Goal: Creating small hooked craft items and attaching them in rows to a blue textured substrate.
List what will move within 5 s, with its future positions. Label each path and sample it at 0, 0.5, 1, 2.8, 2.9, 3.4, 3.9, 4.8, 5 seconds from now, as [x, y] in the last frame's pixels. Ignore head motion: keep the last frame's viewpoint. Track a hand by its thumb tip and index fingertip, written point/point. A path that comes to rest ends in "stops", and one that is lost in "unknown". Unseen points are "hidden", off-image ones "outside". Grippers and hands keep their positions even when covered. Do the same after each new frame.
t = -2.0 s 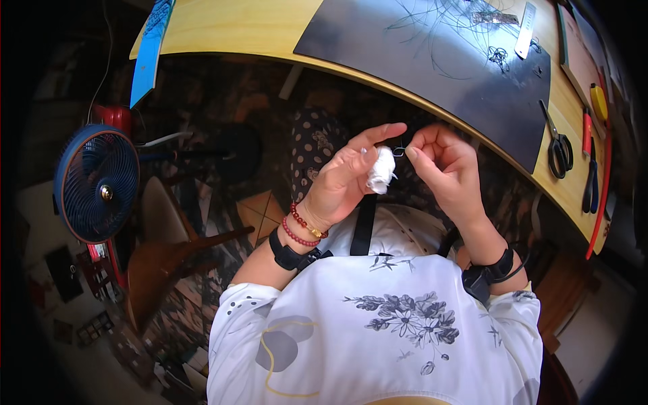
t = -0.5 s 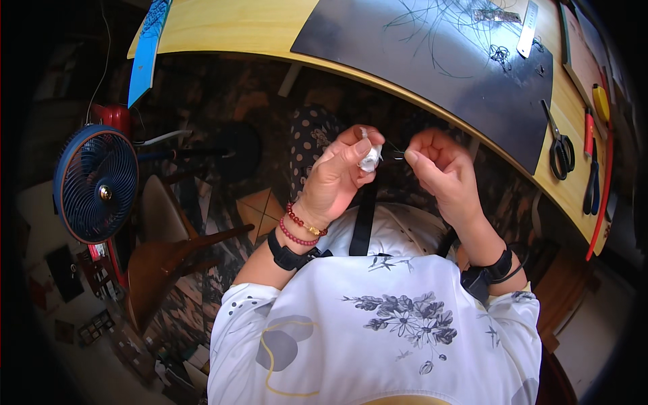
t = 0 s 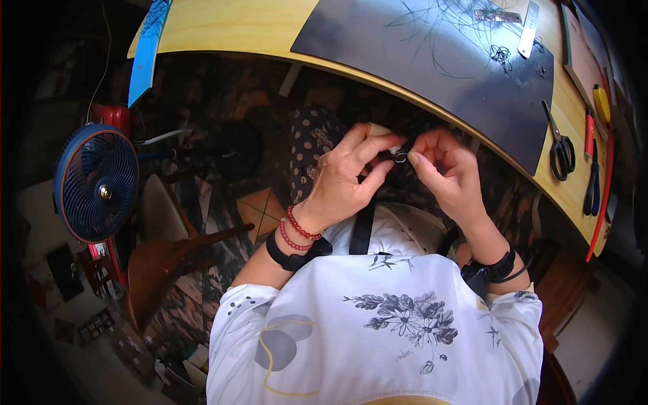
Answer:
small black hook with thin green line: [401, 157] [403, 155] [399, 167] [398, 127] [393, 124] [391, 147] [391, 158] stops
left hand: [388, 162]/[395, 142] [374, 157]/[394, 134] [388, 156]/[398, 137] [425, 227]/[416, 245] [424, 225]/[417, 240] [320, 147]/[324, 145] [378, 165]/[380, 151] [376, 158]/[376, 150] [382, 164]/[380, 160]
right hand: [413, 158]/[417, 154] [412, 157]/[416, 152] [411, 167]/[416, 160] [410, 131]/[406, 130] [406, 129]/[401, 130] [400, 150]/[405, 146] [401, 163]/[407, 157] [398, 167]/[403, 162] [398, 169]/[404, 163]

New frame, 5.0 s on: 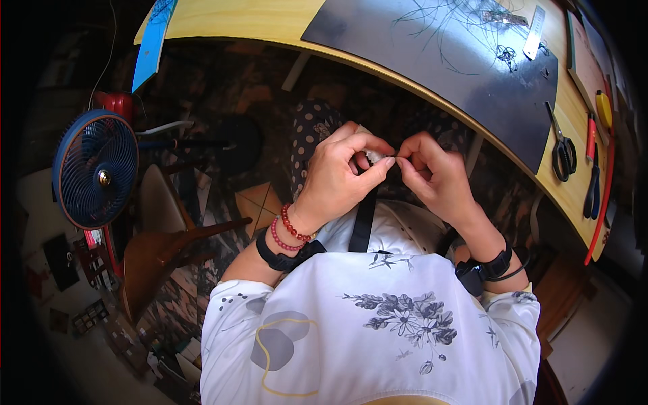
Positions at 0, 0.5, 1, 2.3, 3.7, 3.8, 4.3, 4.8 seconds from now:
small black hook with thin green line: [394, 157] [386, 164] [415, 126] [399, 138] [398, 151] [398, 153] hidden hidden
left hand: [385, 158]/[383, 154] [375, 156]/[377, 154] [402, 179]/[411, 186] [393, 164]/[399, 167] [390, 162]/[393, 154] [390, 163]/[391, 156] [363, 384]/[357, 377] [320, 346]/[287, 361]
right hand: [401, 163]/[407, 157] [400, 170]/[406, 164] [421, 133]/[419, 131] [411, 133]/[407, 133] [409, 156]/[415, 153] [410, 158]/[415, 154] [469, 365]/[472, 366] [476, 380]/[464, 376]

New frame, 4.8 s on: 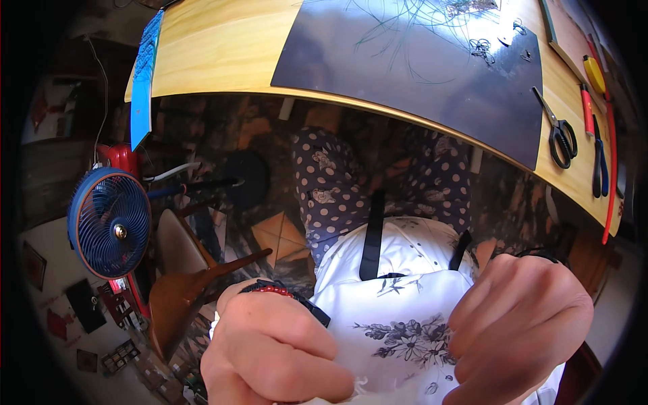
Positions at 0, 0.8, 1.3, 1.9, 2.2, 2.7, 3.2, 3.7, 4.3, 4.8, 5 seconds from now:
small black hook with thin green line: hidden [428, 304] [434, 235] [405, 181] [400, 174] [401, 173] [405, 169] [401, 171] [403, 169] [400, 177] [403, 177]
left hand: [315, 378]/[293, 390] [392, 401]/[398, 400] [399, 220]/[403, 228] [388, 182]/[389, 175] [392, 178]/[386, 170] [389, 174]/[385, 169] [386, 178]/[386, 178] [384, 161]/[392, 165] [397, 179]/[393, 189] stops
right hand: [474, 399]/[456, 398] [428, 284]/[432, 270] [431, 221]/[428, 194] [410, 187]/[416, 184] [411, 185]/[419, 180] [411, 185]/[420, 179] [416, 175]/[423, 169] [410, 177]/[416, 174] [409, 174]/[415, 170] [408, 179]/[407, 181] [409, 181]/[409, 182]

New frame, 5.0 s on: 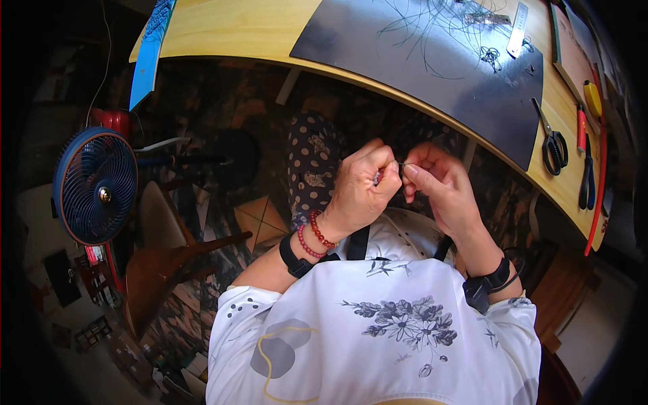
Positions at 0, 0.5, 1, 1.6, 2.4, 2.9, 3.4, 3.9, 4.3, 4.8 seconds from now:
small black hook with thin green line: [401, 164] [409, 165] [400, 167] [400, 152] [381, 148] [381, 153] [399, 153] [386, 156] [387, 154] [389, 149]
blue-handled pliers: [588, 178] [588, 178] [588, 178] [602, 188] [413, 157] [409, 169] [421, 168] [415, 177] [419, 176] [423, 170]
left hand: [393, 166]/[386, 175] [397, 168]/[396, 177] [389, 167]/[391, 172] [385, 154]/[389, 160] [369, 156]/[375, 162] [376, 161]/[381, 167] [348, 149]/[358, 167] [366, 148]/[375, 159] [369, 150]/[376, 161] [377, 147]/[383, 150]
right hand: [407, 168]/[406, 170] [418, 167]/[423, 162] [491, 176]/[510, 168] [608, 182]/[601, 187] [441, 181]/[434, 163] [415, 181]/[429, 176] [416, 179]/[436, 178] [411, 186]/[429, 185] [415, 183]/[430, 181] [420, 178]/[437, 178]

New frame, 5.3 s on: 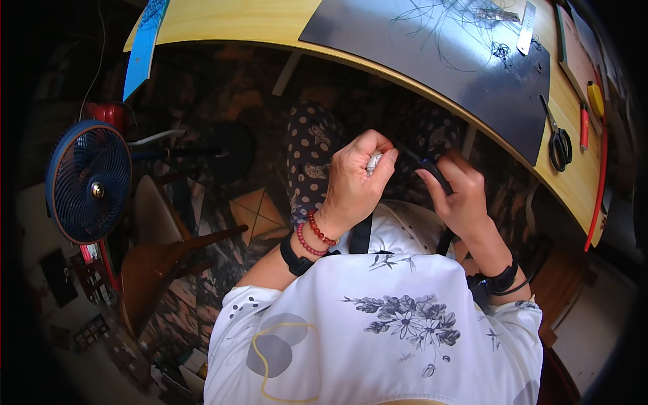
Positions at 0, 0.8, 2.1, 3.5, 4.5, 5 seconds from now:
small black hook with thin green line: [398, 146] [391, 153] [399, 148] [415, 167] [423, 161] [432, 157]
blue-handled pliers: [428, 166] [549, 174] [585, 160] stops
black-handled scissors: [558, 138] [558, 138] [435, 167] [549, 125] stops
left hand: [394, 153]/[387, 153] [376, 152]/[379, 149] [391, 157]/[393, 155] [409, 173]/[410, 176] [377, 133]/[387, 132] [378, 147]/[376, 122]
right hand: [421, 173]/[438, 173] [547, 189]/[541, 184] [441, 189]/[444, 165] [481, 158]/[482, 145] [432, 166]/[435, 166] [441, 163]/[444, 162]

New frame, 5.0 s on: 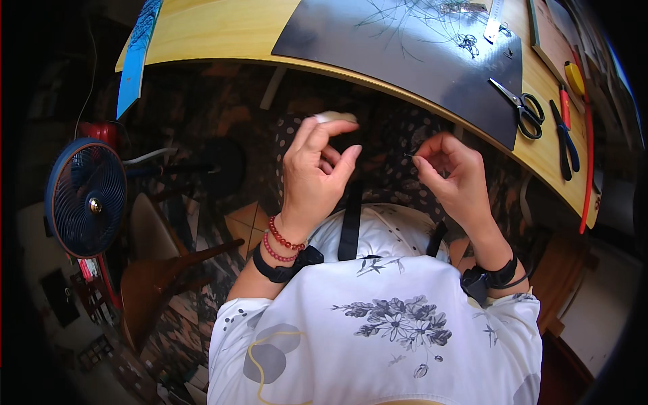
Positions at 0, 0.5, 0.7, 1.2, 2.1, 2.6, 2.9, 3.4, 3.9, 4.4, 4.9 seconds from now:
small black hook with thin green line: [409, 155] [401, 158] [399, 158] [401, 158] [400, 157] [400, 159] [408, 155] [412, 159] [401, 153] [390, 148] [386, 151]
red lighter: [565, 106] [565, 106] [565, 106] [565, 106] [565, 106] [565, 106] [565, 106] [565, 106] [565, 106] [567, 100] [596, 116]
left hand: [355, 150]/[350, 126] [392, 159]/[392, 158] [393, 158]/[394, 160] [390, 157]/[395, 151] [388, 155]/[395, 149] [387, 157]/[395, 151] [358, 138]/[366, 124] [401, 166]/[405, 157] unknown
right hand: [419, 160]/[422, 159] [410, 163]/[415, 161] [407, 162]/[410, 160] [407, 164]/[412, 161] [406, 163]/[411, 162] [405, 166]/[410, 165] [416, 163]/[421, 160] [419, 163]/[424, 160] [549, 137]/[552, 134] [570, 106]/[575, 101] [577, 116]/[576, 104]

